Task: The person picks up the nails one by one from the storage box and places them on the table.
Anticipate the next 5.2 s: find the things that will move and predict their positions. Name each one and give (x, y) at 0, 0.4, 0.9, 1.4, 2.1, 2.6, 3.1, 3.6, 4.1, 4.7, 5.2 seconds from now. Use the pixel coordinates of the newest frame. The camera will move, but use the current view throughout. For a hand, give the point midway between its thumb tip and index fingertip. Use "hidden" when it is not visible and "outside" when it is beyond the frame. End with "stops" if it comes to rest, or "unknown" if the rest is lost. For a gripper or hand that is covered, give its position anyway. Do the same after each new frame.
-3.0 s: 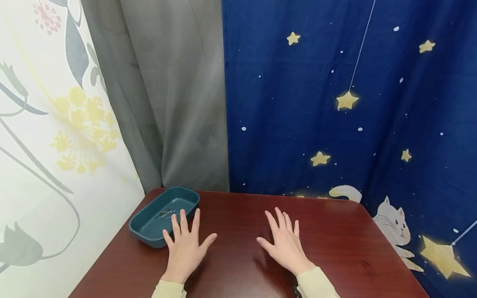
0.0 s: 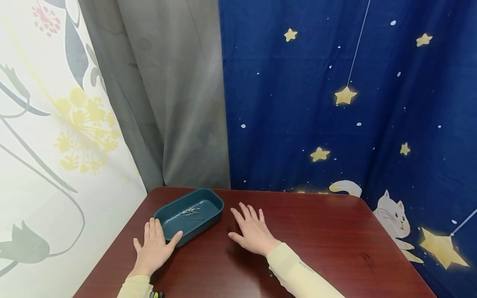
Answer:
teal plastic storage box: (189, 216) (200, 218) (217, 222) (232, 225) (246, 227) (250, 227) stops
left hand: (163, 228) (174, 227) (190, 228) (203, 228) (217, 225) (223, 226) unknown

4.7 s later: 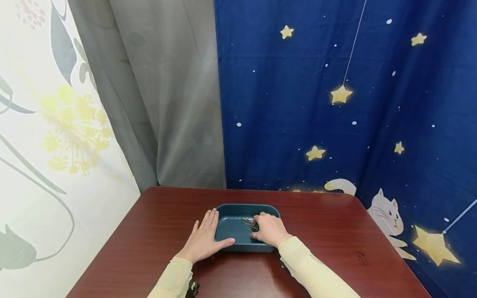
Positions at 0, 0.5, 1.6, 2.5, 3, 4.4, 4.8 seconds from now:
thin metal nail: hidden hidden (254, 226) (260, 224) (272, 223) (293, 236) (293, 239)
right hand: (249, 232) (253, 232) (253, 231) (264, 229) (275, 230) (299, 243) (298, 246)

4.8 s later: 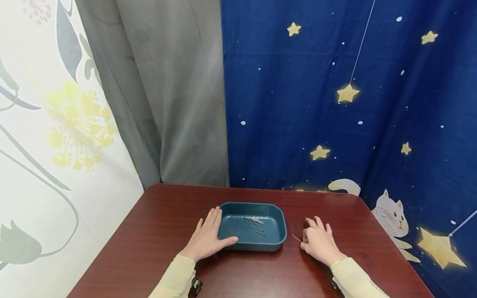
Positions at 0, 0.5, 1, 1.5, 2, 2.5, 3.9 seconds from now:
right hand: (301, 245) (301, 243) (297, 234) (287, 222) (268, 219) (259, 224) (259, 233)

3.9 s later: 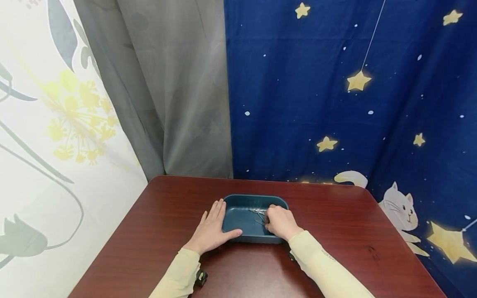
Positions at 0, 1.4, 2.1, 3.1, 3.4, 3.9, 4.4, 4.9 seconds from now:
thin metal nail: hidden (259, 215) (269, 216) (297, 211) (302, 218) (305, 224) stops
right hand: (263, 225) (263, 224) (274, 222) (302, 219) (307, 226) (310, 232) stops

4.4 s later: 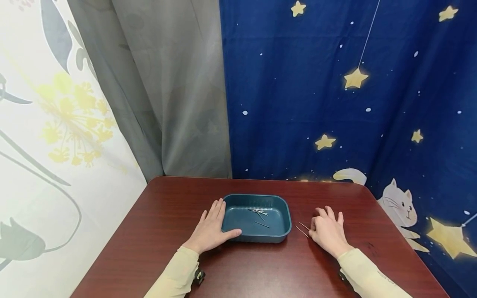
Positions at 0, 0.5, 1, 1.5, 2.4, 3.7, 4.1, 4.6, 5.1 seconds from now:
right hand: (309, 233) (309, 234) (309, 232) (306, 224) (276, 213) (264, 226) stops

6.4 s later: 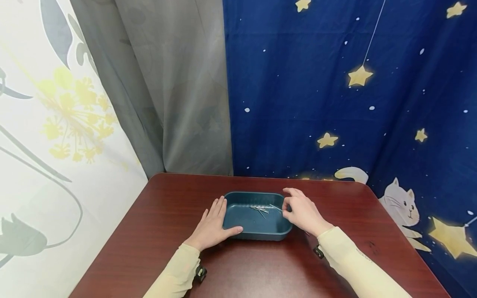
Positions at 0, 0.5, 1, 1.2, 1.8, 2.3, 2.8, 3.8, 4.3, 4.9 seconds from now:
thin metal nail: (277, 208) (291, 205) (300, 206) (302, 207) (308, 215) (310, 221) (310, 221) hidden hidden hidden
right hand: (280, 213) (294, 211) (305, 213) (308, 215) (312, 221) (315, 227) (315, 228) (291, 208) (279, 209) (279, 210)

